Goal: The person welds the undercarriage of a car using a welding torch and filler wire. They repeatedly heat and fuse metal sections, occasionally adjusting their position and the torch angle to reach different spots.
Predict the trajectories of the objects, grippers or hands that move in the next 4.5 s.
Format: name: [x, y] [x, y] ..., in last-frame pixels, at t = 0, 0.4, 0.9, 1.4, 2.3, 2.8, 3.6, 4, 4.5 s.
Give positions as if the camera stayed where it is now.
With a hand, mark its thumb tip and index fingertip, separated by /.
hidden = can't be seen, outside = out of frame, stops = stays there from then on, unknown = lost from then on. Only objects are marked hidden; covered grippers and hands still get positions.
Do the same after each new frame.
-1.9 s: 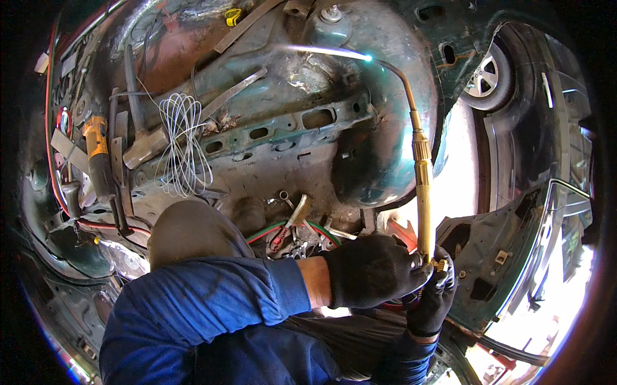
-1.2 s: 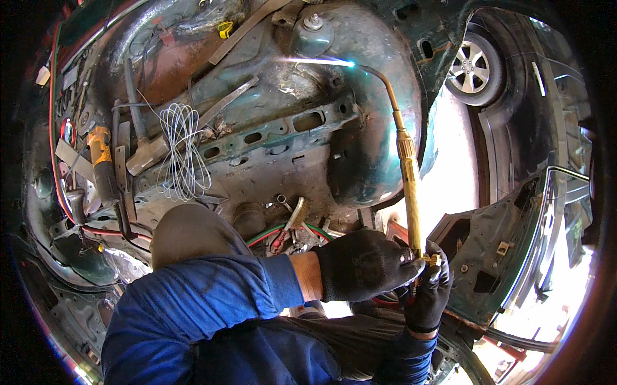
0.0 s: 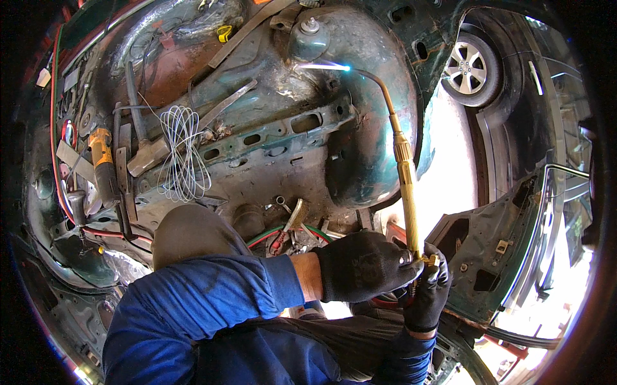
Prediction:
brass welding torch: [407, 178] [407, 178] [408, 178] [407, 179] [417, 193] [415, 188] [405, 202] [416, 203] [413, 200]
coil of silver filler wire: [182, 153] [182, 153] [182, 153] [182, 153] [182, 153] [182, 153] [182, 153] [218, 145] [209, 152]
green lighter: hidden hidden hidden hidden [357, 179] [140, 131] [149, 125] [154, 122] [154, 122]
left hand: [405, 274]/[417, 268] [405, 274]/[416, 267] [405, 276]/[417, 269] [405, 276]/[417, 269] [375, 231]/[370, 149] [139, 134]/[142, 124] [203, 119]/[170, 99] [234, 166]/[209, 110] [229, 176]/[220, 126]
right hand: [437, 263]/[418, 249] [438, 264]/[419, 250] [437, 263]/[419, 251] [438, 266]/[420, 251] [420, 288]/[428, 263] [426, 297]/[406, 273] [398, 314]/[390, 287] [410, 318]/[383, 303] [389, 336]/[380, 288]

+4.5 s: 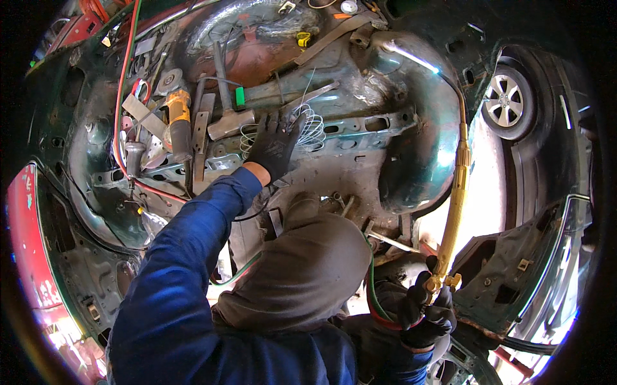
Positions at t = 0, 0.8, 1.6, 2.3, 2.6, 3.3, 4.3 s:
brass welding torch: [460, 185] [422, 162] [388, 147] [387, 145] [388, 145] [388, 147] [393, 149]
coil of silver filler wire: [294, 130] [304, 133] [311, 124] stops
left hand: [299, 159]/[302, 113] [312, 133]/[316, 122] [317, 124]/[322, 119] stops
right hand: [434, 305]/[427, 263] [408, 254]/[424, 213] [399, 197]/[402, 182] [401, 192]/[398, 182] [400, 196]/[399, 182] [401, 194]/[400, 182] [409, 201]/[410, 189]

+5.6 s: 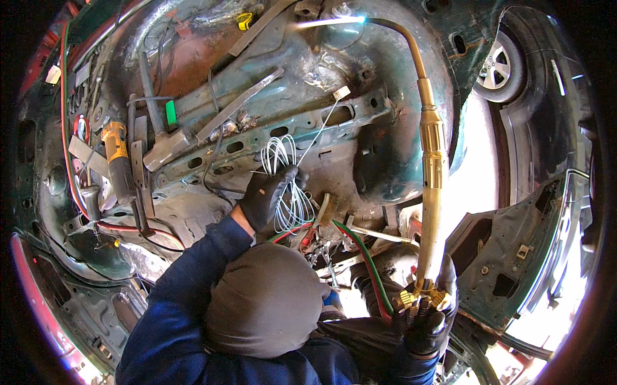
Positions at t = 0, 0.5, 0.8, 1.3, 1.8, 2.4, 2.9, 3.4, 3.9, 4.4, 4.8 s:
brass welding torch: [433, 173] [435, 181] [449, 178] [448, 187] [446, 190] [403, 187] [391, 174] [433, 182] [504, 211] [524, 314] [515, 311]
coil of silver filler wire: [286, 181] [304, 192] [309, 177] [283, 157] [285, 158] [312, 173] [333, 176] [307, 177] [233, 153] [125, 178] [132, 223]
small square metal patch: [341, 92] [339, 94] [366, 79] [358, 73] [360, 78] [360, 78] [358, 79] [371, 86] [374, 38] [300, 58] [306, 151]
left hand: [290, 171]/[300, 176] [304, 177]/[310, 177] [312, 165]/[316, 165] [295, 139]/[299, 147] [300, 141]/[302, 144] [322, 154]/[327, 160] [341, 151]/[343, 160] [313, 174]/[320, 165] [260, 134]/[236, 76] [166, 153]/[158, 92] [163, 211]/[152, 168]
right hand: [446, 317]/[438, 252] [445, 316]/[443, 254] [449, 322]/[447, 263] [452, 324]/[452, 263] [452, 324]/[445, 263] [391, 284]/[414, 242] [386, 265]/[405, 224] [434, 290]/[440, 242] [477, 359]/[473, 280] outside/[490, 314] [453, 377]/[479, 320]

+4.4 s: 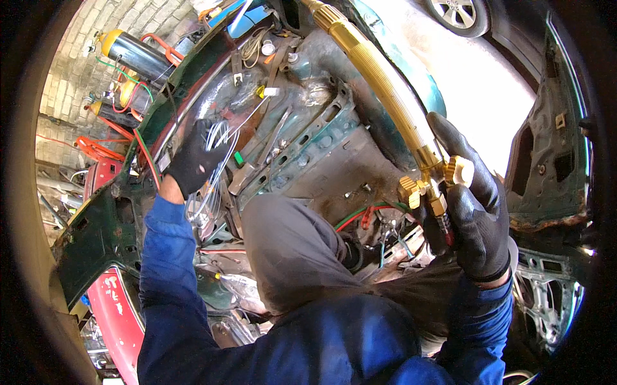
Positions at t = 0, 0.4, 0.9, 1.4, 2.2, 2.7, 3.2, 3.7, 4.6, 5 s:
brass welding torch: [381, 79] [365, 85] [363, 80] [347, 92] [333, 114] [337, 110] [336, 112] [332, 120] [436, 56] [423, 43]
coil of silver filler wire: [214, 166] [219, 188] [214, 108] [294, 156] [338, 200] [346, 192] [348, 190] [346, 197] [368, 164] [364, 163]
small square metal patch: [271, 91] [295, 127] [300, 48] [336, 56] [413, 84] [416, 86] [421, 95] [391, 82] [326, 86] [334, 83]
left hand: [231, 146]/[222, 128] [234, 176]/[227, 160] [227, 112]/[219, 85] [291, 151]/[289, 133] [333, 177]/[348, 161] [336, 178]/[348, 161] [339, 160]/[345, 161] [357, 172]/[362, 164] [350, 121]/[338, 107] [348, 123]/[345, 115]
right hand: [456, 191]/[436, 127] [436, 194]/[423, 135] [439, 190]/[428, 128] [409, 203]/[393, 146] [390, 181]/[374, 196] [395, 177]/[374, 195] [384, 188]/[370, 178] [377, 180]/[364, 173] [464, 169]/[477, 151] [456, 162]/[462, 137]

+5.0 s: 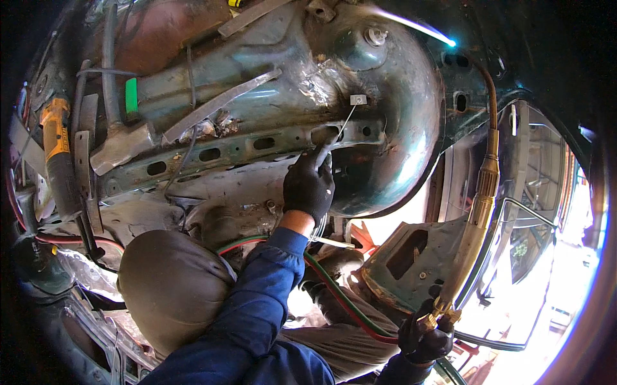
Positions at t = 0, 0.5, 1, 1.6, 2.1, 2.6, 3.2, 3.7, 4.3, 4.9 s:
brass welding torch: [481, 212] [475, 201] [473, 204] [469, 205] [456, 205] [452, 207] [447, 207] [441, 208] [446, 207] [433, 206]
right hand: [438, 325]/[436, 289] [441, 318]/[434, 285] [442, 319]/[434, 289] [415, 321]/[427, 287] [411, 322]/[421, 289] [409, 322]/[424, 289] [408, 322]/[423, 288] [403, 318]/[422, 286] [403, 318]/[442, 280] [407, 307]/[434, 275]

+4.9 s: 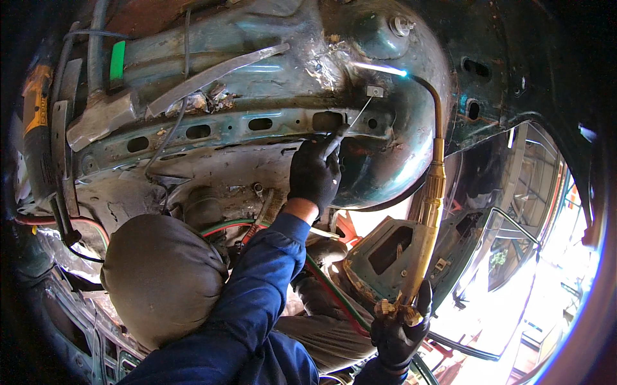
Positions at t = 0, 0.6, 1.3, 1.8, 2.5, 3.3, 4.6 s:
brass welding torch: [432, 212] [406, 203] [398, 203] stops
left hand: [331, 155]/[344, 129] [335, 154]/[346, 127] [340, 151]/[342, 136] [331, 154]/[334, 136] [334, 149]/[337, 137] [333, 153]/[336, 136] [337, 149]/[335, 141]
right hand: [396, 312]/[424, 280] [391, 306]/[404, 269] [374, 290]/[395, 263] [370, 288]/[391, 263] stops

